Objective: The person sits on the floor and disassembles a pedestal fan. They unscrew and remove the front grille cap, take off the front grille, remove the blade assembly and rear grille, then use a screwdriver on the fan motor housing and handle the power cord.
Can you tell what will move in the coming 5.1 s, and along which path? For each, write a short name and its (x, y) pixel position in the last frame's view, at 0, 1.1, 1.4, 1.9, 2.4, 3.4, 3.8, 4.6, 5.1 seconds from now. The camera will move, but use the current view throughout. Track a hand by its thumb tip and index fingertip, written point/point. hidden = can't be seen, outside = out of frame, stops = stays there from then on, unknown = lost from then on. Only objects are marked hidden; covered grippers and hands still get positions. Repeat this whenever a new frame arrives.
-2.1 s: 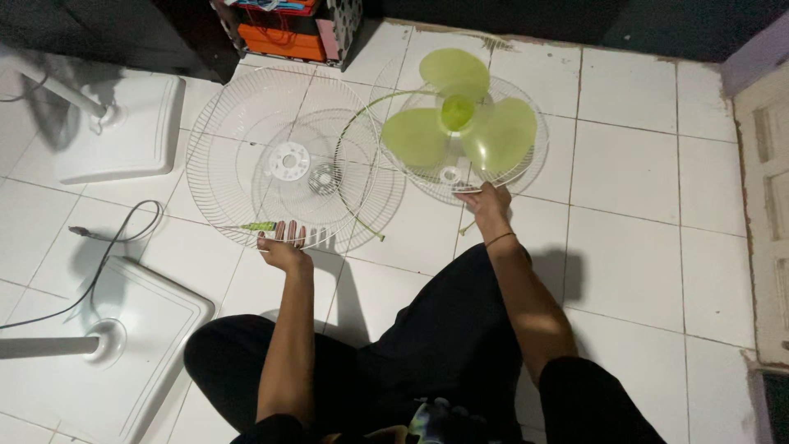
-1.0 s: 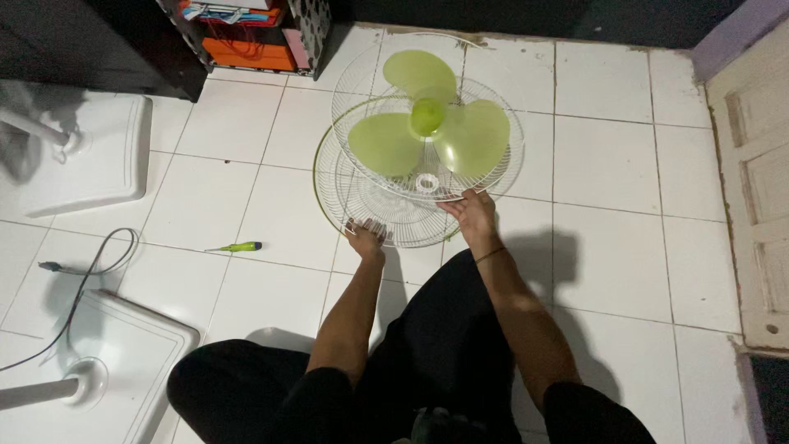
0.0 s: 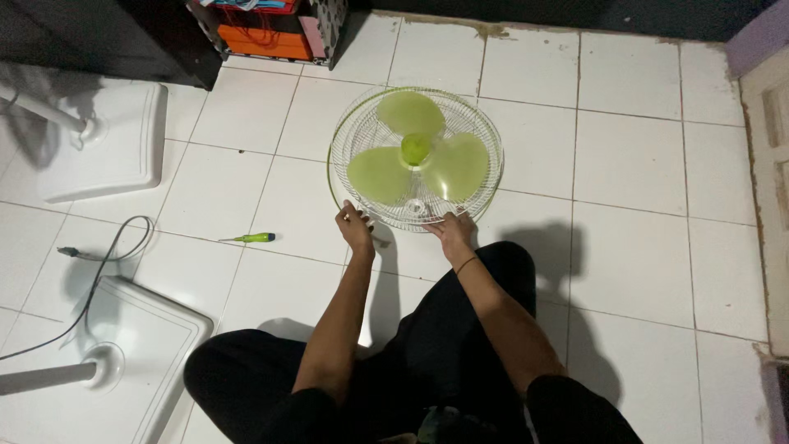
green-handled screwdriver: (250, 238) (250, 238) (250, 238) (250, 238) (250, 238) (250, 238) (250, 238) (235, 242) (188, 275)
white pedestal fan with green collar: (18, 382) (18, 382) (18, 382) (18, 382) (18, 382) outside outside outside outside
left hand: (347, 203)/(350, 207) (335, 222)/(329, 219) (254, 255)/(251, 248) (71, 421)/(68, 412) outside outside outside outside outside
right hand: (444, 216)/(452, 206) (399, 211)/(424, 185) (325, 232)/(333, 207) (184, 326)/(183, 302) (84, 400)/(83, 373) (46, 354)/(39, 334) (108, 313)/(108, 295) (226, 249)/(234, 237) (169, 289)/(190, 294)

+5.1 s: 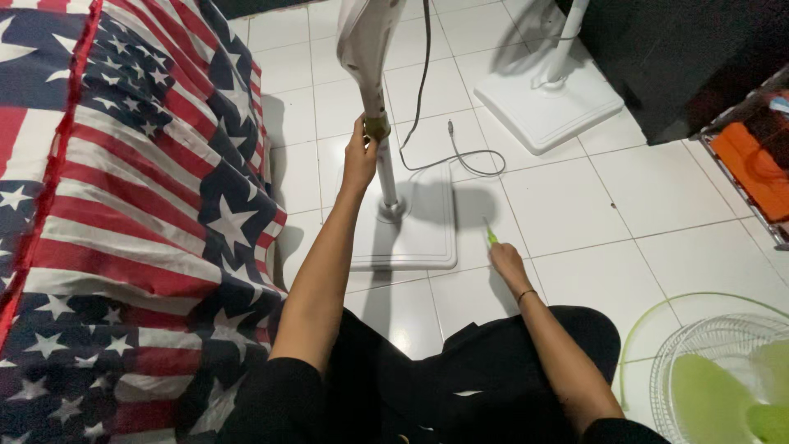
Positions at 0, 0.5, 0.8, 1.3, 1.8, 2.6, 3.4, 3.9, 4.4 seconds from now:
green-handled screwdriver: (492, 238) (421, 153) (413, 149) (414, 143) (416, 148) (418, 148) (416, 146) (418, 143) (416, 137)
left hand: (375, 136)/(368, 112) (375, 138)/(364, 110) (375, 138)/(363, 106) (375, 137)/(365, 105) (377, 137)/(364, 110) (326, 81)/(325, 51) (364, 109)/(333, 55) (363, 114)/(330, 62) (362, 114)/(361, 84)
right hand: (494, 244)/(491, 258) (427, 161)/(419, 172) (418, 151)/(408, 166) (425, 143)/(410, 160) (427, 150)/(407, 160) (430, 146)/(410, 163) (431, 146)/(412, 162) (429, 148)/(411, 154) (429, 143)/(428, 146)

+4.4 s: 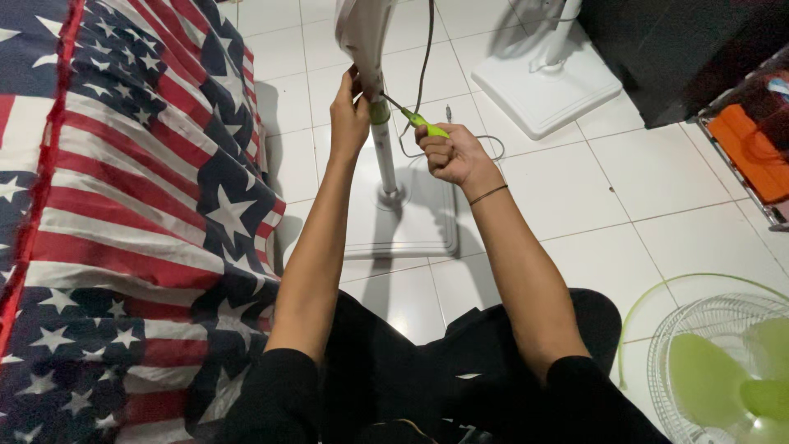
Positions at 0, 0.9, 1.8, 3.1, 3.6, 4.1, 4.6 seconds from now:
left hand: (361, 97)/(359, 65) (360, 96)/(358, 62) (362, 96)/(360, 62) (363, 93)/(358, 61) (361, 94)/(359, 61) (364, 92)/(359, 64) (377, 104)/(385, 103)
right hand: (431, 127)/(430, 130) (423, 116)/(432, 143) (427, 107)/(425, 138) (429, 115)/(441, 129) (428, 115)/(441, 113) (421, 128)/(440, 116) (429, 127)/(437, 116)

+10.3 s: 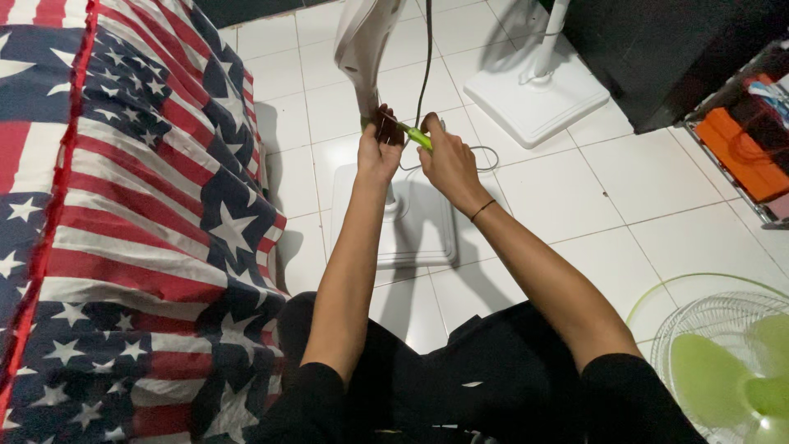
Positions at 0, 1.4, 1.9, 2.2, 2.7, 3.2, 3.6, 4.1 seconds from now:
green-handled screwdriver: (414, 134) (414, 137) (415, 140) (414, 137) (414, 141) (419, 151) (436, 191) (541, 266)
left hand: (375, 121)/(383, 108) (376, 117)/(382, 109) (378, 119)/(381, 109) (376, 118)/(382, 107) (379, 118)/(383, 107) (382, 126)/(388, 115) (384, 159)/(394, 150) (498, 259)/(495, 262)
right hand: (421, 151)/(428, 134) (423, 146)/(429, 128) (421, 159)/(431, 141) (423, 154)/(428, 133) (424, 160)/(425, 139) (427, 173)/(433, 152) (439, 208)/(447, 193) (505, 260)/(500, 253)

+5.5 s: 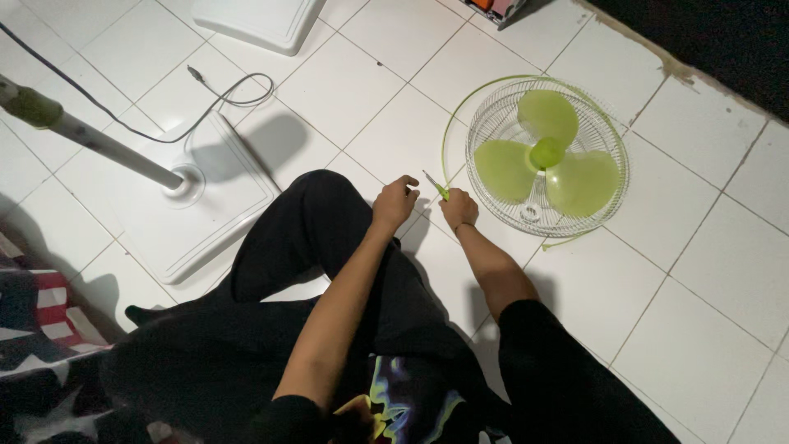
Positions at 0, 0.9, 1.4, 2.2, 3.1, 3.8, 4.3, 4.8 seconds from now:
green-handled screwdriver: (440, 189) (420, 122) (308, 133) (94, 177) hidden (272, 207) stops
white pedestal fan with green collar: (27, 104) (27, 104) (27, 104) (27, 104) (27, 104) (13, 99) (15, 95) (24, 87)
left hand: (416, 192)/(414, 185) (318, 110)/(328, 105) (82, 165)/(70, 163) (94, 171)/(124, 162) (118, 190)/(128, 185) (63, 128)/(25, 107) (68, 117)/(31, 108) (65, 111)/(29, 102)
right hand: (439, 202)/(447, 200) (413, 124)/(398, 122) (295, 144)/(291, 144) (133, 188)/(133, 167) (275, 182)/(284, 166) outside outside outside

